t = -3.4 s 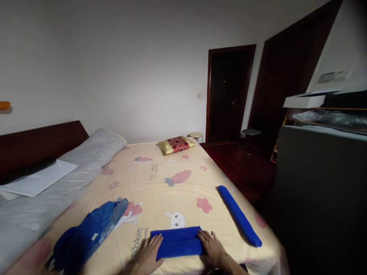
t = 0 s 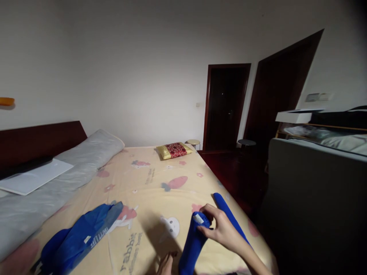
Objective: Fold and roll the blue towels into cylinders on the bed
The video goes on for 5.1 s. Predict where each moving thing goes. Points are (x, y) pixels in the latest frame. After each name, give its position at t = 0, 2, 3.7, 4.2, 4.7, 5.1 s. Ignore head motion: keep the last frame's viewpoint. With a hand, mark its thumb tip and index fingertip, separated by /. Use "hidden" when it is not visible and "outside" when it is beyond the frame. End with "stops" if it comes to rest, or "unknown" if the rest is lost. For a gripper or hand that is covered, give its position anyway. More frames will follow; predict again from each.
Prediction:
royal blue rolled towel: (193, 244) (218, 218) (216, 218) (215, 219) (199, 214) (199, 214)
lighter blue towel with white tag: (87, 228) (87, 228) hidden (103, 205) (161, 211) (186, 248)
right hand: (201, 227)/(202, 221) (237, 237)/(231, 234) (231, 240)/(231, 243) (230, 237)/(230, 241) (186, 227)/(185, 204) (191, 223)/(190, 225)

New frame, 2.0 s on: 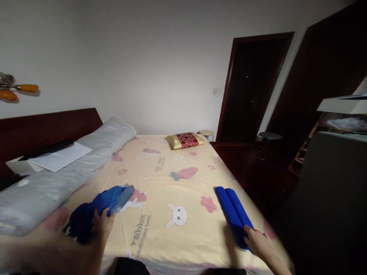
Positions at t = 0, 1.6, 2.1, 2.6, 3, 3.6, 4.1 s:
royal blue rolled towel: (231, 216) (228, 216) (227, 217) (221, 232) stops
lighter blue towel with white tag: (107, 201) hidden (113, 189) (167, 204) (194, 246) (180, 232) (181, 232)
right hand: (249, 235)/(243, 231) (241, 236)/(241, 240) (241, 234)/(241, 238) (196, 224)/(195, 199) (201, 220)/(199, 220) (195, 227)/(190, 231) (196, 227)/(202, 242)

